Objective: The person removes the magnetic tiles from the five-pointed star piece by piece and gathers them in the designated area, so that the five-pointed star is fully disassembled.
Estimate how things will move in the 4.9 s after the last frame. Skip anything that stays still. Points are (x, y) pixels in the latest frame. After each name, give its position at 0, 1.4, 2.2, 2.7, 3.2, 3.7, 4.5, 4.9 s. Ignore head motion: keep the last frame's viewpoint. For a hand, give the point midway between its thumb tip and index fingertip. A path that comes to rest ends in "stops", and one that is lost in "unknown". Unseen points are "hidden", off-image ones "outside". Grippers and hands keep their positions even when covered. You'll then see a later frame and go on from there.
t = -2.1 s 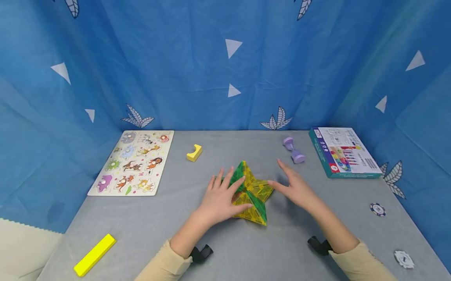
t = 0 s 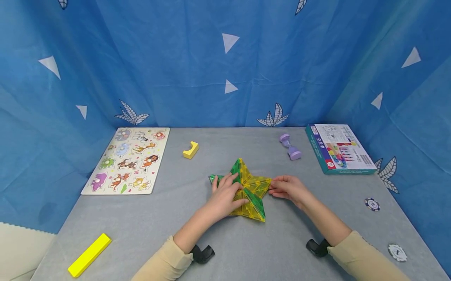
yellow right-triangle magnetic tile: (261, 187) (261, 188) (278, 165) stops
small yellow triangular magnetic tile: hidden hidden (259, 185) (259, 185) (259, 185) (256, 183) (255, 181) (256, 176)
right hand: (272, 184) (262, 188) (282, 162) (278, 162) (283, 159) (255, 186) (254, 184) (258, 183)

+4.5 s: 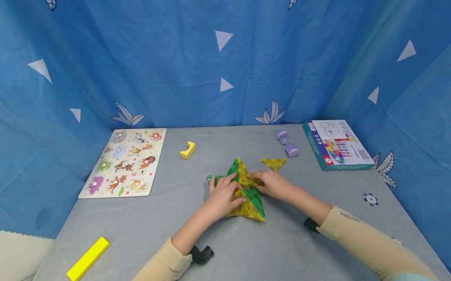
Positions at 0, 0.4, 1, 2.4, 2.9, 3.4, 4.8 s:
small yellow triangular magnetic tile: (253, 180) (253, 175) (267, 167) (268, 134) (264, 146) (266, 150) (266, 149)
small green triangular magnetic tile: hidden (254, 188) (265, 184) (216, 157) (210, 163) stops
left hand: (243, 199) (244, 198) (244, 198) (214, 158) (204, 163) (204, 160) (243, 197)
right hand: (252, 183) (256, 182) (269, 172) (269, 139) (267, 147) (271, 147) (247, 203)

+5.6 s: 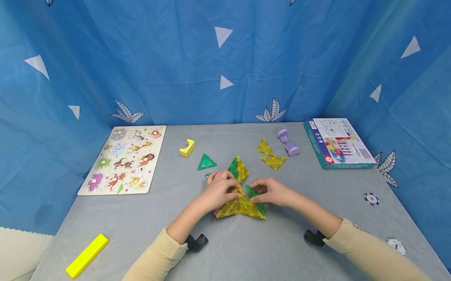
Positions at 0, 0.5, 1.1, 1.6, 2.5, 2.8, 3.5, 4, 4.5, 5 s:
green right-triangle magnetic tile: (254, 196) (262, 196) (273, 193) (266, 195) (268, 189) (268, 188) (265, 182) (286, 168) (302, 177) (301, 176)
small yellow triangular magnetic tile: hidden (260, 209) (269, 202) (263, 206) (265, 199) (265, 197) (257, 190) (222, 173) (186, 188) (184, 189)
left hand: (242, 196) (241, 197) (240, 197) (240, 197) (240, 196) (240, 195) (258, 182) (218, 170) (182, 184) (183, 179)
right hand: (249, 196) (256, 195) (267, 188) (260, 193) (262, 184) (261, 183) (261, 177) (279, 167) (299, 178) (295, 173)

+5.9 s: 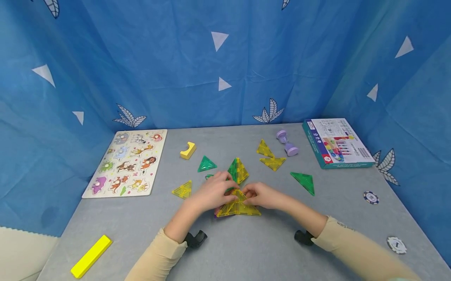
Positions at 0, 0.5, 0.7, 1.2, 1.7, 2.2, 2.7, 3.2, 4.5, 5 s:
yellow right-triangle magnetic tile: (246, 206) (258, 197) (269, 190) (274, 191) (270, 194) stops
right hand: (241, 202) (256, 192) (266, 185) (270, 183) (246, 174) (236, 173) (238, 175) (240, 174) (242, 175) (251, 171)

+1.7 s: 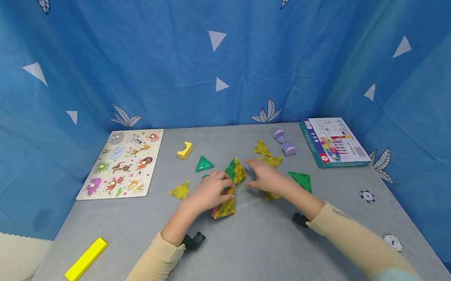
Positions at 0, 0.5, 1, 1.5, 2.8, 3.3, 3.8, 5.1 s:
small yellow triangular magnetic tile: (240, 173) (238, 173) (239, 174) (242, 173) (240, 175) (245, 172) (245, 170) (246, 153)
green right-triangle magnetic tile: (230, 169) (229, 170) (230, 172) (233, 173) (234, 175) (239, 168) (237, 169) (220, 163)
left hand: (234, 196) (234, 196) (234, 194) (234, 194) (234, 194) (234, 193) (238, 172) (220, 166)
right hand: (244, 174) (234, 173) (236, 175) (238, 174) (240, 175) (250, 171) (245, 170) (248, 156)

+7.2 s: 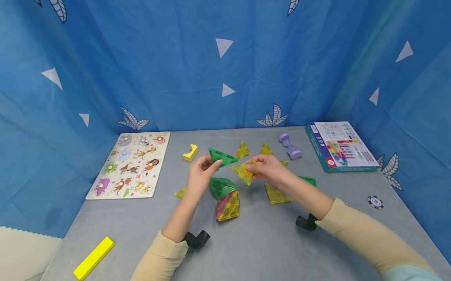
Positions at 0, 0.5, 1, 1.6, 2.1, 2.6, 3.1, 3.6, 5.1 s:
green right-triangle magnetic tile: (221, 158) (214, 146) (218, 151) stops
small yellow triangular magnetic tile: (244, 173) (255, 163) (250, 173) stops
yellow right-triangle magnetic tile: (232, 208) (232, 208) (232, 208) (232, 208) (232, 208) (232, 208) (231, 209) (235, 209) (242, 202)
left hand: (219, 163) (212, 147) (214, 150) (215, 147) (217, 149) (237, 186) (237, 193) (237, 196) (234, 199)
right hand: (245, 166) (257, 158) (250, 168) (251, 167) (256, 168) (244, 191) (234, 206) (238, 203) (245, 197)

